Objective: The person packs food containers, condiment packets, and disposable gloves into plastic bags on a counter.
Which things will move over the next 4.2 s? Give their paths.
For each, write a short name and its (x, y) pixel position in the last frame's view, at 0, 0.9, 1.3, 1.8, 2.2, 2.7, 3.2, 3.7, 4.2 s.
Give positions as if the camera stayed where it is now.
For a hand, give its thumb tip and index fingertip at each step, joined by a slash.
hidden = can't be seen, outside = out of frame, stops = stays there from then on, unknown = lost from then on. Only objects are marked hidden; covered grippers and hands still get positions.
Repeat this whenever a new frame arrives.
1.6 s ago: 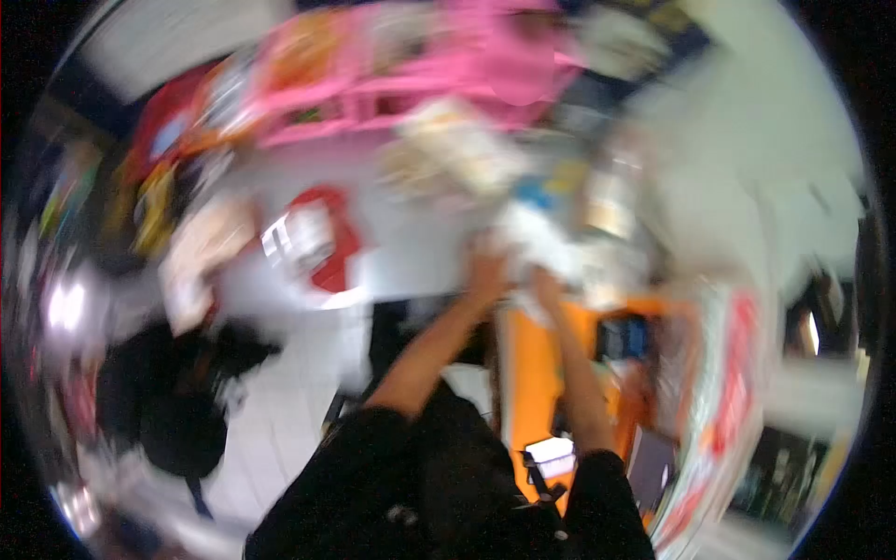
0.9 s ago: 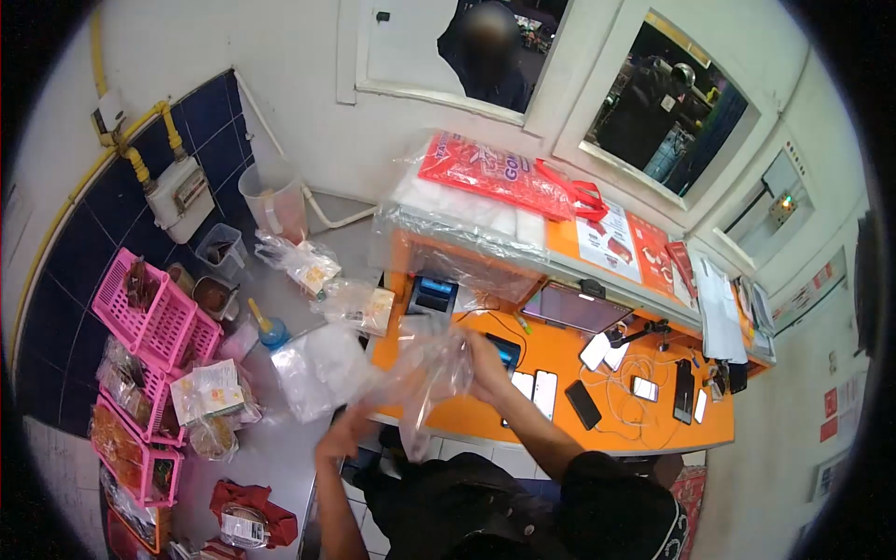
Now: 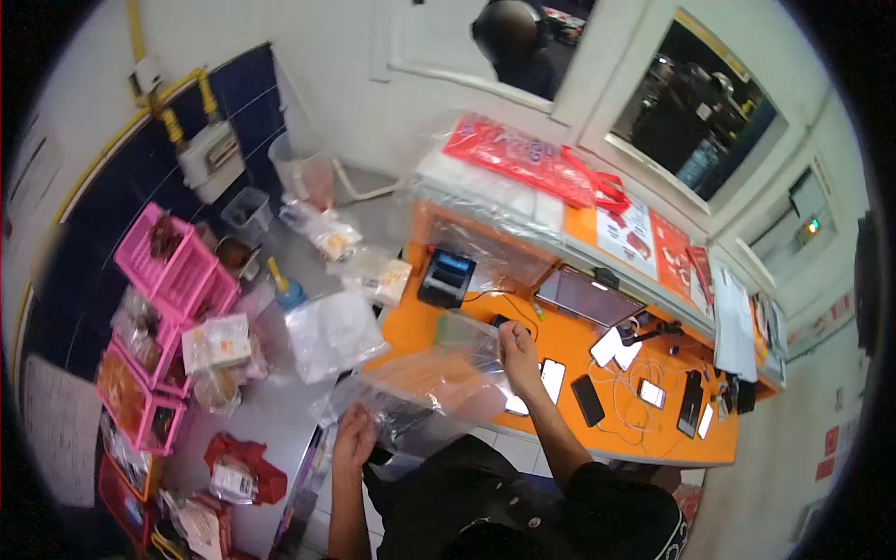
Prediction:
clear plastic wrapper bag: (420, 392) (343, 496) (360, 457) (339, 446) (315, 437) (321, 472) (265, 504) (324, 193) (364, 206)
left hand: (365, 411)/(371, 395) (328, 491)/(331, 490) (339, 449)/(331, 455) (311, 425)/(303, 427) (308, 490)/(282, 498) (293, 529)/(276, 519) (264, 540)/(247, 516) (279, 521)/(266, 505) (296, 497)/(288, 488)
right hand: (501, 319)/(496, 330) (326, 485)/(334, 476) (330, 430)/(323, 423) (322, 437)/(328, 431) (289, 397)/(298, 394) (316, 422)/(314, 414) (282, 498)/(255, 484) (359, 188)/(359, 164) (495, 198)/(495, 185)

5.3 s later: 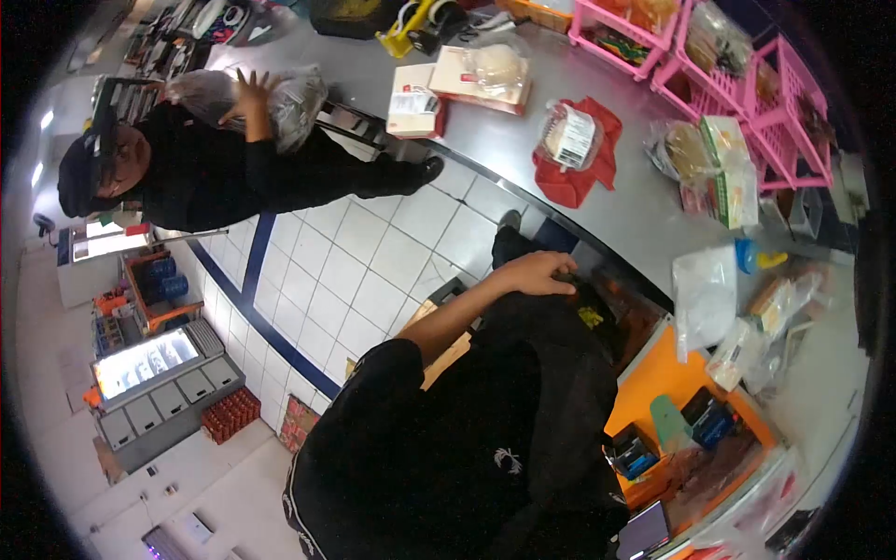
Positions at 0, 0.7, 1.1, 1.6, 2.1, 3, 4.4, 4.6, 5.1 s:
translucent plastic carrier bag: hidden (676, 288) (622, 275) (585, 246) (570, 235) (568, 231) (678, 229) (683, 222) (661, 224)
left hand: (570, 290)/(572, 263) (571, 136)/(650, 121) (410, 184)/(511, 195) (426, 149)/(508, 153) (508, 184)/(506, 197) (529, 194)/(527, 176) (574, 218)/(571, 213) (615, 217)/(614, 172) (670, 204)/(689, 167)

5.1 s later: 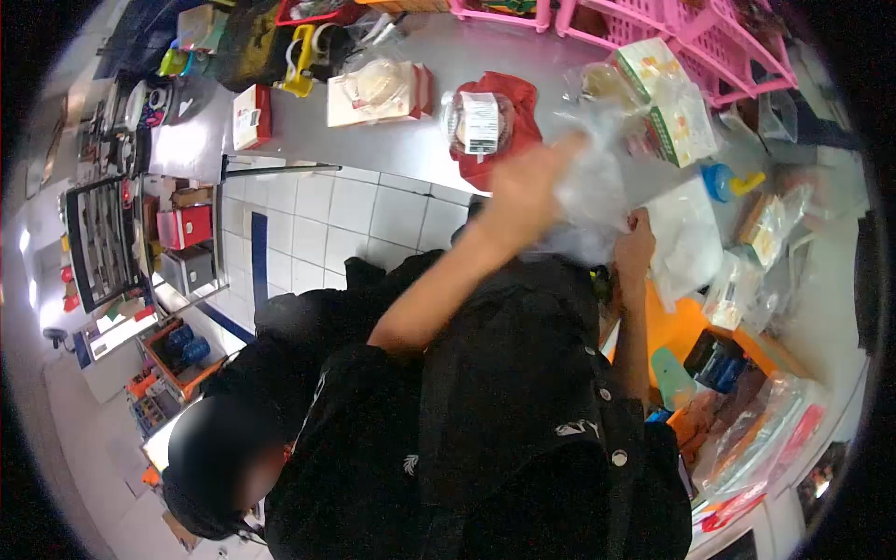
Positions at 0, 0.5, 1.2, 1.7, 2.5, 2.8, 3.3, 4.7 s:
translucent plastic carrier bag: (591, 189) (608, 205) (600, 204) (576, 206) (526, 183) (526, 183) (518, 191) (561, 167)
cream and red food box: (374, 95) (374, 95) (374, 95) (374, 95) (374, 95) (374, 95) (368, 89) (600, 176)
plastic-wrapped rice portion: (379, 81) (379, 81) (379, 81) (379, 81) (394, 64) (462, 53) stops
left hand: (571, 181)/(576, 134) (561, 178)/(572, 158) (574, 215)/(586, 199) (579, 243)/(594, 213) (359, 68)/(360, 66) (323, 112)/(327, 125) (486, 172)/(469, 123) (495, 141)/(498, 109)
right hand: (622, 224)/(626, 218) (660, 205)/(675, 186) (602, 234)/(621, 207) (599, 236)/(616, 188) (389, 41)/(402, 46) (449, 33)/(465, 37) (362, 111)/(336, 62) (572, 160)/(623, 176)

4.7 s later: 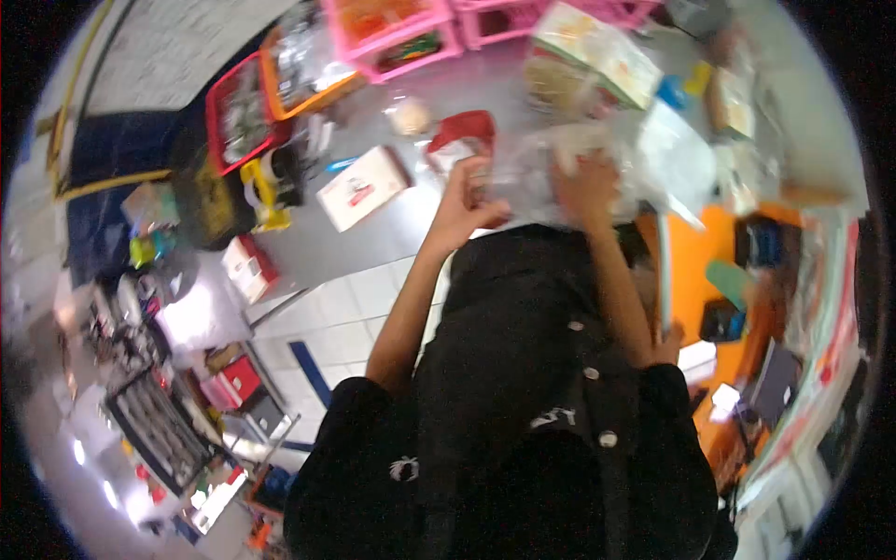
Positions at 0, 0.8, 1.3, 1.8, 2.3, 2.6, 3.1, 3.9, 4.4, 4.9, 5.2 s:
translucent plastic carrier bag: (553, 175) (555, 175) (548, 160) (561, 169) (556, 171) (549, 170) (568, 176) (585, 177) (606, 170) (643, 178) (645, 170)
cream and red food box: (582, 157) (568, 150) (568, 150) (568, 150) (568, 150) (568, 150) (577, 149) (616, 145) (645, 162) (667, 217) (640, 207)
cream and red food box: (363, 188) (358, 261) (561, 212) (542, 178) (541, 162) (545, 167) (545, 167) (559, 171) (565, 163) (581, 180) (573, 170)
left hand: (493, 189)/(474, 156) (344, 292)/(332, 234) (488, 177)/(471, 155) (528, 229)/(531, 219) (527, 252)/(526, 242) (534, 241)/(535, 223) (551, 230)/(553, 226) (558, 200)/(565, 178) (574, 157)/(579, 151) (591, 183)/(592, 107) (616, 233)/(618, 138)
right hand: (554, 159)/(601, 145) (395, 274)/(338, 231) (574, 250)/(587, 161) (534, 192)/(570, 158) (508, 163)/(561, 140) (512, 178)/(538, 126) (545, 152)/(569, 111) (580, 165)/(594, 139) (680, 173)/(682, 168) (774, 140)/(760, 135) (767, 152)/(765, 141)

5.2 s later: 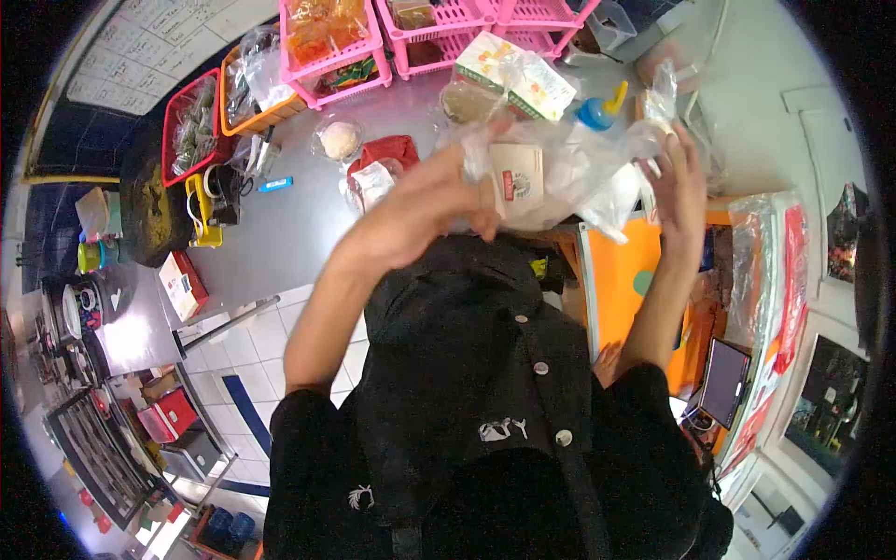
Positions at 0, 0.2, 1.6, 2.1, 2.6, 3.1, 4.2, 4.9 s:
translucent plastic carrier bag: (546, 171) (526, 183) (513, 203) (498, 217) (478, 206) (497, 205) (548, 186) (474, 222)
cream and red food box: (517, 179) (531, 182) (531, 182) (581, 217) (567, 222) (544, 206) (518, 207) (521, 203)
cream and red food box: (473, 175) (473, 185) (473, 185) (495, 198) (494, 200) (488, 194) (456, 210) (463, 187)
left hand: (488, 200)/(498, 126) (499, 224)/(501, 134) (461, 260)/(481, 190) (422, 284)/(477, 256) (411, 161)/(466, 165) (417, 137)/(479, 139) (445, 188)/(466, 107) (262, 109)/(261, 112)
right hand: (670, 136)/(671, 130) (598, 170)/(648, 158) (469, 195)/(461, 154) (455, 214)/(467, 172) (532, 193)/(553, 164) (632, 205)/(646, 174) (675, 188)/(679, 141) (685, 208)/(703, 186)

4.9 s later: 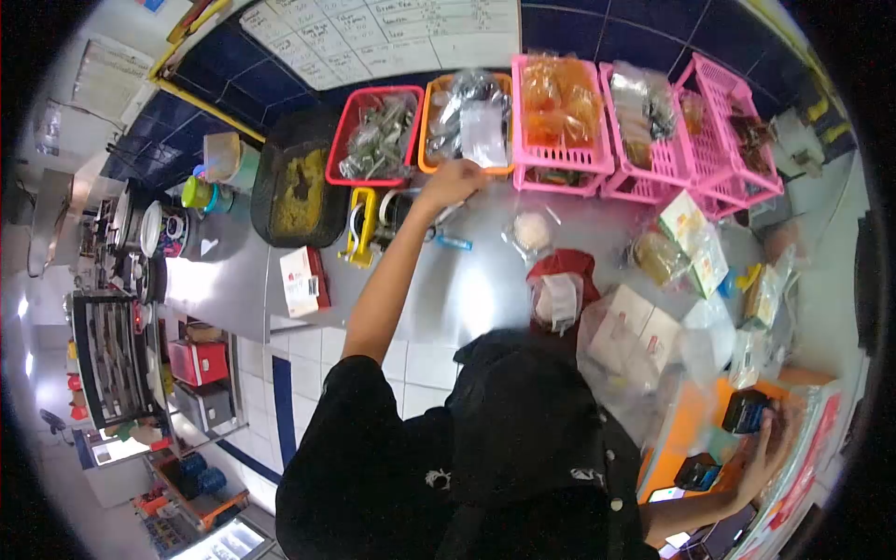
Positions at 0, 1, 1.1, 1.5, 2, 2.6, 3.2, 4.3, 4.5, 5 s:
flat pack of disposable gloves: (483, 133) (482, 110) (487, 129) (488, 125) (493, 106) (499, 101) (500, 104) (504, 120) (504, 120) hidden
clear bag of dark packets: (451, 115) (467, 95) (464, 92) (468, 85) (468, 109) (474, 111) (469, 114) (471, 101) (478, 98) (478, 98)
small clear disposable glove: hidden hidden hidden hidden hidden (460, 149) (443, 143) (447, 144) (463, 150) (455, 113)
left hand: (489, 175)/(480, 173) (474, 115)/(454, 72) (471, 142)/(471, 98) (454, 124)/(479, 99) (469, 95)/(485, 84) (473, 91)/(487, 81) (479, 90)/(485, 77) (485, 116)/(474, 119) (471, 118)/(468, 126) (447, 69)/(448, 67)
right hand: (770, 414)/(784, 399) (712, 371)/(719, 348) (702, 372)/(709, 348) (628, 286)/(628, 255) (457, 149)/(460, 153) (460, 157)/(478, 152) (449, 163)/(458, 151) (474, 168)/(482, 158) (473, 168)/(483, 161) (486, 105)/(486, 94)

